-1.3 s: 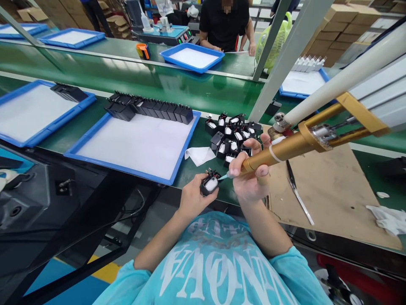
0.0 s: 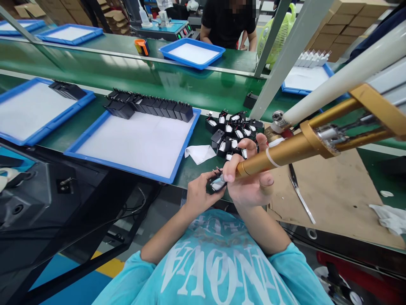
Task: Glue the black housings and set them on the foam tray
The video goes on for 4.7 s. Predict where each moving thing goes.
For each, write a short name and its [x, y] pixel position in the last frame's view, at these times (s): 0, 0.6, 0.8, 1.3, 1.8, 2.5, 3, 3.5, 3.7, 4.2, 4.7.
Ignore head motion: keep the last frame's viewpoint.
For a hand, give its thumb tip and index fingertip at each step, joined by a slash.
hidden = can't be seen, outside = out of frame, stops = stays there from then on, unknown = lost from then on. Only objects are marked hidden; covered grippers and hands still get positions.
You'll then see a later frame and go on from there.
gold pneumatic glue gun: [314, 138] [326, 141] [327, 143] [328, 145] [329, 145] [335, 147] [344, 170] [333, 165] [341, 161] [334, 144] [313, 135]
black housing: [216, 183] [209, 174] [210, 174] [209, 176] [210, 173] [158, 136] stops
black housing: [251, 100] [251, 100] [251, 100] [251, 100] [251, 100] [251, 100] [205, 77] [227, 99] [214, 175] [217, 177] [216, 180]
left hand: [223, 186]/[216, 173] [213, 172]/[217, 164] [213, 177]/[218, 162] [215, 174]/[218, 171] [211, 175]/[213, 163] [159, 137]/[150, 118] [205, 93]/[194, 81] [211, 127]/[215, 109] [210, 187]/[224, 171] [208, 175]/[211, 167] [220, 184]/[216, 174]
right hand: [269, 173]/[255, 146] [296, 169]/[276, 156] [299, 171]/[277, 156] [300, 170]/[283, 151] [303, 173]/[287, 152] [309, 175]/[292, 153] [324, 195]/[295, 157] [288, 174]/[293, 157] [286, 173]/[295, 155] [280, 163]/[287, 151] [273, 160]/[266, 144]

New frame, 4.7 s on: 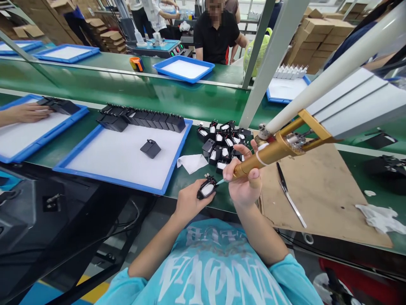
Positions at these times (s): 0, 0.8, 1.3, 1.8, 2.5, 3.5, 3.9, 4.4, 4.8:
gold pneumatic glue gun: [285, 144] [281, 144] [281, 147] [295, 148] [298, 150] [302, 153] [304, 156] [295, 151] [282, 142]
black housing: [207, 189] [211, 190] [211, 191] [208, 184] [214, 185] [158, 148] [156, 153] stops
black housing: [208, 147] [208, 147] [208, 147] [208, 147] [208, 147] [208, 147] [205, 145] [203, 184] [206, 185]
left hand: [213, 193]/[209, 183] [217, 192]/[213, 182] [219, 193]/[215, 179] [208, 182]/[214, 175] [214, 193]/[222, 185] [178, 151]/[175, 137] [206, 155]/[214, 137] [206, 193]/[213, 174] [207, 189]/[205, 177]
right hand: [253, 168]/[248, 153] [254, 170]/[246, 148] [261, 176]/[246, 151] [278, 174]/[261, 158] [284, 174]/[266, 158] [286, 178]/[272, 164] [288, 180]/[275, 163] [277, 175]/[265, 160] [260, 167]/[252, 153]

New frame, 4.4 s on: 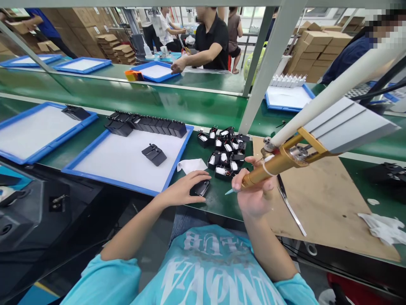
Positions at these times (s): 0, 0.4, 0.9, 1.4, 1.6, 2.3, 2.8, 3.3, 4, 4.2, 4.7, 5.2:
gold pneumatic glue gun: [287, 157] [274, 148] [274, 146] [274, 145] [265, 147] [276, 149] [284, 151] [285, 150] [285, 154] [288, 151] [291, 156] [294, 159]
black housing: [151, 152] [151, 152] [151, 152] [151, 152] [151, 152] [151, 152] [151, 152] [151, 152] [151, 152] [151, 151] [118, 177] [128, 131]
black housing: [157, 158] [157, 158] [157, 158] [157, 158] [157, 158] [157, 158] [157, 158] [157, 158] [157, 158] [156, 155] [131, 171] [137, 131]
black housing: [201, 188] [204, 189] [206, 189] [205, 189] [208, 191] [200, 191] [205, 188] [207, 190] [162, 157] [161, 157] [137, 166] [142, 130]
left hand: [204, 197]/[212, 179] [205, 193]/[204, 181] [210, 194]/[208, 182] [211, 194]/[208, 181] [214, 194]/[209, 181] [206, 195]/[205, 179] [209, 190]/[211, 183] [211, 195]/[213, 185] [172, 160]/[158, 139] [171, 159]/[160, 143] [111, 169]/[143, 150] [155, 134]/[142, 122]
right hand: [269, 179]/[259, 165] [253, 171]/[247, 158] [241, 167]/[242, 154] [250, 169]/[244, 151] [243, 171]/[233, 155] [262, 173]/[246, 155] [269, 174]/[251, 160] [271, 173]/[260, 157] [269, 174]/[258, 159] [273, 174]/[257, 160] [275, 175]/[265, 161] [281, 179]/[271, 158]

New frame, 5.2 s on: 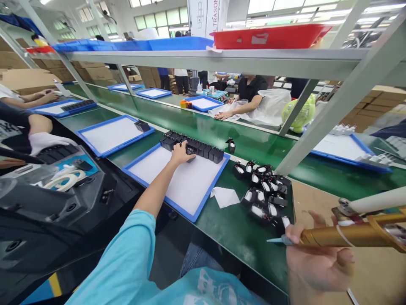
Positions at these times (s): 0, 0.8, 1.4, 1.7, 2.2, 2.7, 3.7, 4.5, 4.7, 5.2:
gold pneumatic glue gun: [374, 232] [383, 248] [384, 243] [382, 236] [363, 221] [348, 216] [346, 220] [370, 229] [371, 234] [376, 236]
black housing: [232, 146] [232, 146] [241, 175] [244, 226] [249, 234] [251, 238] [259, 238] [254, 228] [251, 224] [255, 227]
left hand: [195, 154]/[187, 142] [217, 141]/[208, 128] [226, 181]/[225, 165] [229, 235]/[230, 215] [239, 240]/[243, 217] [241, 241]/[235, 227] [249, 240]/[244, 223] [244, 225]/[245, 215] [237, 221]/[239, 216] [237, 227]/[245, 214]
right hand: [354, 252]/[334, 219] [362, 263]/[328, 225] [365, 261]/[345, 229] [356, 259]/[333, 227] [333, 244]/[315, 218] [302, 229]/[303, 210] [312, 239]/[288, 217] [349, 256]/[316, 222] [352, 256]/[320, 224] [357, 260]/[322, 226]

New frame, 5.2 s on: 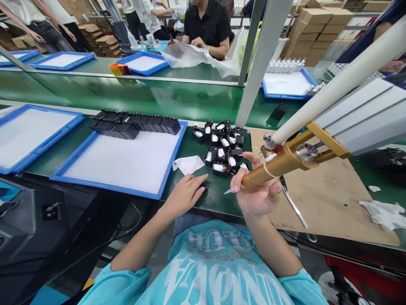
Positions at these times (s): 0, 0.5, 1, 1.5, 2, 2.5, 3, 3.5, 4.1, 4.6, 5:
gold pneumatic glue gun: [294, 157] [303, 158] [305, 160] [308, 160] [309, 161] [300, 154] [302, 155] [289, 154] [290, 154] [280, 153] [280, 153]
black housing: [200, 186] [200, 187] [178, 175] [153, 165] stops
black housing: [220, 169] [220, 169] [220, 169] [220, 169] [221, 170] [216, 187] [213, 194] [209, 197] [210, 198] [213, 196] [213, 193]
left hand: [202, 188]/[208, 175] [206, 187]/[211, 185] [180, 175]/[180, 164] [205, 170]/[205, 160] [214, 174]/[215, 166] [218, 192]/[217, 173] [220, 198]/[221, 185] [214, 201]/[207, 192] [216, 202]/[208, 191] [219, 197]/[211, 187] [219, 197]/[212, 184]
right hand: [280, 182]/[257, 163] [287, 183]/[265, 165] [294, 186]/[276, 165] [298, 188]/[280, 166] [298, 189]/[279, 166] [287, 183]/[270, 165] [284, 183]/[267, 164] [263, 183]/[246, 165] [249, 179]/[249, 161] [243, 182]/[239, 155] [258, 185]/[246, 153]

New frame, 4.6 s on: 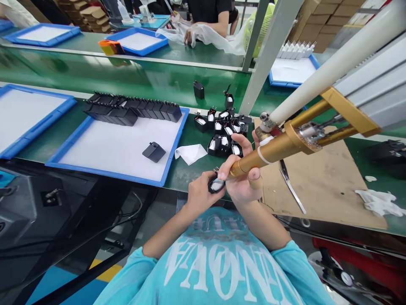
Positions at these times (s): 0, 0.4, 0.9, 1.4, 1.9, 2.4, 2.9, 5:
gold pneumatic glue gun: [297, 137] [297, 137] [309, 139] [312, 141] [316, 143] [318, 144] [314, 142] hidden
black housing: [154, 152] [154, 152] [154, 152] [154, 152] [154, 152] [154, 152] [147, 146] hidden
black housing: [216, 184] [216, 181] [215, 176] [220, 176] [218, 177] [180, 166] [154, 151] hidden
black housing: [199, 90] [199, 90] [199, 90] [199, 90] [199, 90] [199, 90] [199, 90] [182, 89]
black housing: [229, 100] [229, 100] [229, 100] [229, 100] [229, 100] [229, 100] [229, 100] [191, 89]
left hand: [222, 185]/[215, 175] [221, 185]/[215, 172] [217, 175]/[219, 167] [219, 180]/[222, 167] [220, 184]/[223, 175] [179, 162]/[177, 154] [160, 148]/[156, 141] [197, 90]/[185, 88]
right hand: [255, 167]/[250, 140] [271, 171]/[258, 138] [292, 168]/[273, 146] [299, 171]/[277, 148] [302, 172]/[279, 150] [298, 171]/[288, 146] [293, 169]/[280, 147] unknown

